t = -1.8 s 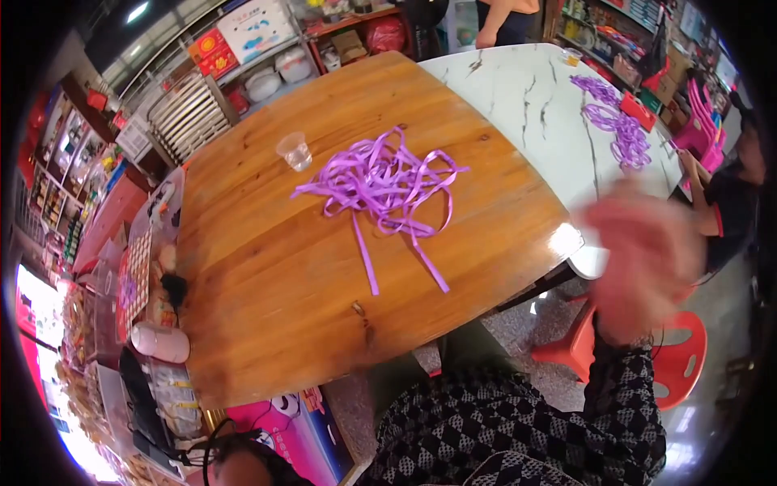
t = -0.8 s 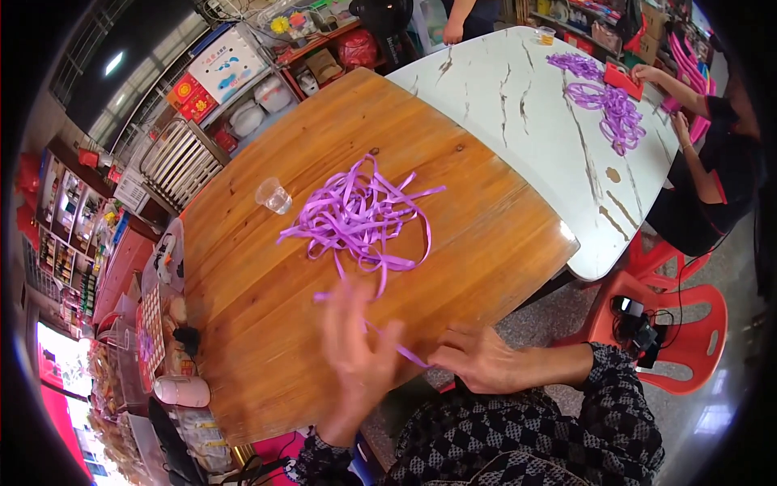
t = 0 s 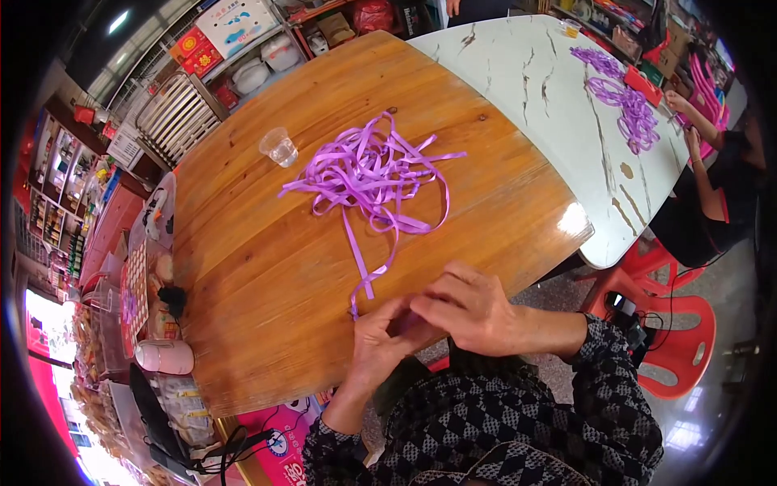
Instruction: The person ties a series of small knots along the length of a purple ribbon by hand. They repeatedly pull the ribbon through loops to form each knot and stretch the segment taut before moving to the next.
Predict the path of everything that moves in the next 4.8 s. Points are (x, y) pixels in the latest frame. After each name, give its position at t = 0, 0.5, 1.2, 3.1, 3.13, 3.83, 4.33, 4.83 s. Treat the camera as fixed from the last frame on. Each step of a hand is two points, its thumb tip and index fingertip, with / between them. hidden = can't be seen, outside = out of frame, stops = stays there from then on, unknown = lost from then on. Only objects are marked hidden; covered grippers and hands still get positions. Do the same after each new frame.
single purple ribbon strand: (356, 304) (356, 299) (343, 307) (338, 329) (337, 331) (379, 294) (393, 297) (395, 298)
left hand: (420, 320)/(420, 298) (403, 304)/(396, 294) (400, 291)/(390, 273) (282, 316)/(297, 310) (286, 318)/(299, 313) (390, 309)/(389, 303) (386, 299)/(386, 296) (390, 303)/(391, 299)
right hand: (439, 315)/(418, 306) (406, 292)/(408, 286) (415, 275)/(414, 272) (409, 316)/(407, 310) (408, 316)/(407, 311) (399, 305)/(405, 299) (399, 315)/(387, 287) (400, 316)/(393, 293)

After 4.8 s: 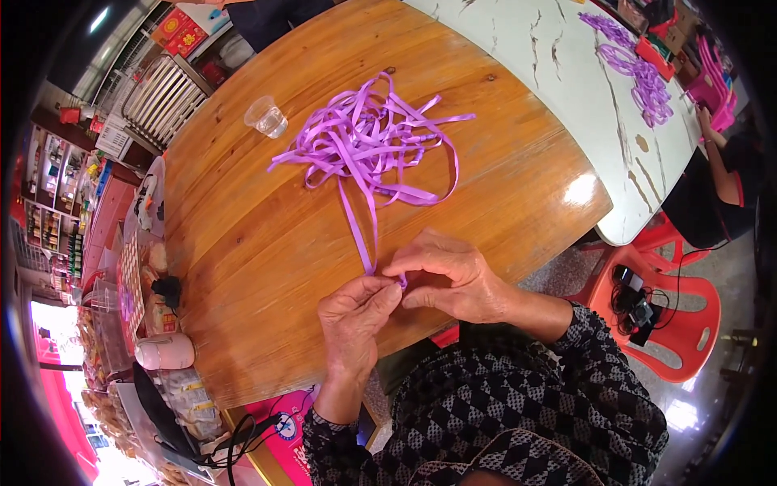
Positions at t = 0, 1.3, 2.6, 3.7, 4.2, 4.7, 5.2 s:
single purple ribbon strand: (399, 281) (397, 306) (263, 319) (350, 284) (321, 290) (370, 304) (350, 305)
left hand: (394, 287)/(394, 281) (388, 311)/(386, 310) (115, 350)/(119, 351) (322, 286)/(338, 299) (313, 309)/(318, 296) (385, 315)/(383, 297) (362, 303)/(351, 291)
right hand: (405, 301)/(397, 277) (423, 305)/(423, 295) (341, 307)/(340, 297) (373, 269)/(369, 245) (401, 260)/(391, 249) (393, 294)/(377, 278) (360, 290)/(349, 283)

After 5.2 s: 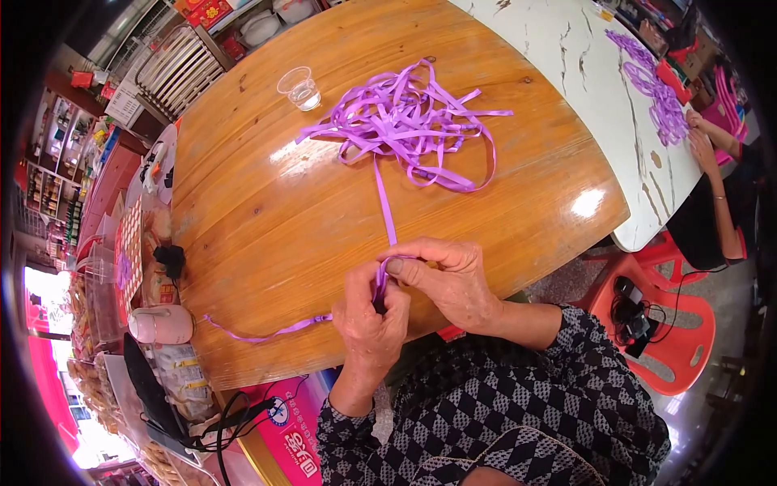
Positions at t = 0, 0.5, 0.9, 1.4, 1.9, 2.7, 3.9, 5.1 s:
single purple ribbon strand: (381, 282) (384, 268) (396, 292) (398, 282) (393, 271) (359, 295) (414, 279) (423, 281)
left hand: (391, 282)/(383, 268) (387, 280)/(377, 271) (385, 282)/(393, 294) (381, 268)/(391, 279) (389, 270)/(390, 275) (283, 275)/(308, 278) (408, 268)/(405, 265) (413, 288)/(412, 282)
right hand: (395, 267)/(383, 258) (391, 279)/(379, 266) (402, 288)/(395, 265) (407, 288)/(400, 274) (409, 273)/(406, 269) (415, 284)/(427, 276) (427, 274)/(434, 263) (430, 287)/(427, 270)

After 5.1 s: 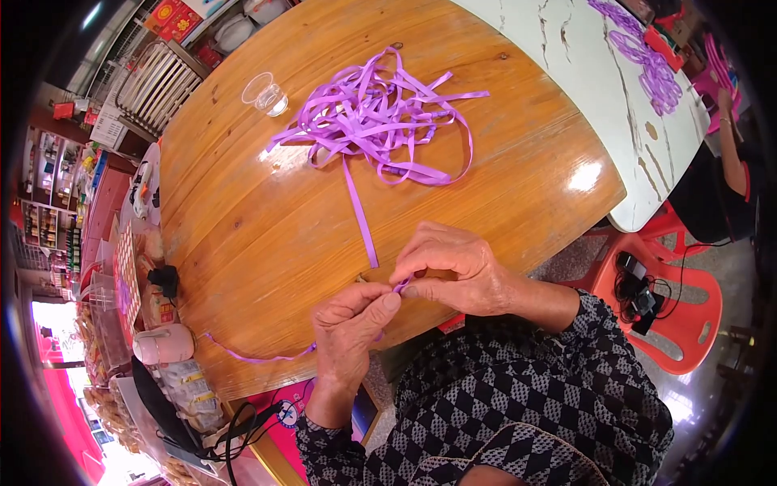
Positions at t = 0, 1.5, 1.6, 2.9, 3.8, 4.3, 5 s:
single purple ribbon strand: (398, 288) (408, 286) (409, 289) (342, 296) (386, 245) (421, 237) (388, 289)
left hand: (389, 296)/(389, 288) (391, 283)/(394, 280) (392, 283)/(394, 281) (420, 309)/(417, 310) (377, 303)/(357, 254) (363, 311)/(367, 298) (335, 309)/(339, 318)
right hand: (406, 294)/(399, 279) (405, 299)/(389, 272) (406, 299)/(391, 274) (462, 303)/(466, 299) (403, 296)/(368, 269) (374, 322)/(359, 306) (422, 276)/(420, 264)

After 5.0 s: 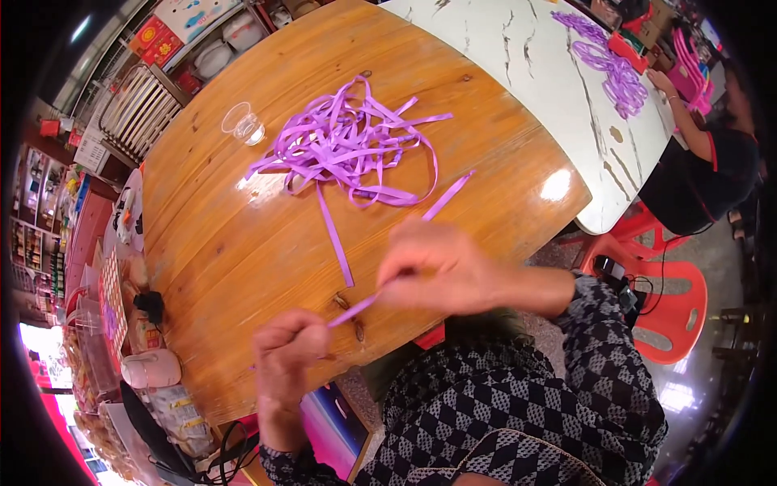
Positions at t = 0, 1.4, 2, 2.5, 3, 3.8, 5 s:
single purple ribbon strand: (362, 305) (370, 272) (375, 286) (373, 294) (384, 299) stops
left hand: (314, 327)/(319, 336) (345, 292)/(347, 278) (355, 302)/(350, 289) (362, 305)/(355, 291) (379, 311)/(370, 303) stops
right hand: (392, 290)/(390, 279) (390, 273)/(378, 264) (386, 292)/(380, 280) (387, 297)/(382, 286) (394, 302)/(389, 292) stops

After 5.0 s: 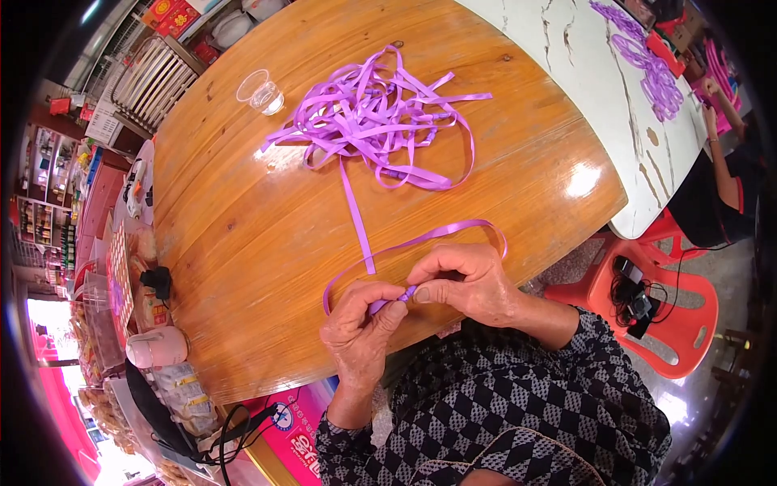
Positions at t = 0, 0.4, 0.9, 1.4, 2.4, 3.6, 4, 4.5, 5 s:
single purple ribbon strand: (408, 293) (411, 295) (410, 294) (411, 295) (420, 306) (413, 293) (415, 294) (416, 295) (405, 287)
right hand: (419, 298)/(417, 288) (422, 299)/(427, 290) (421, 298)/(422, 290) (420, 298)/(423, 289) (421, 313)/(430, 304) (424, 292)/(421, 286) (424, 291)/(421, 286) (422, 293)/(426, 288) (418, 282)/(411, 276)

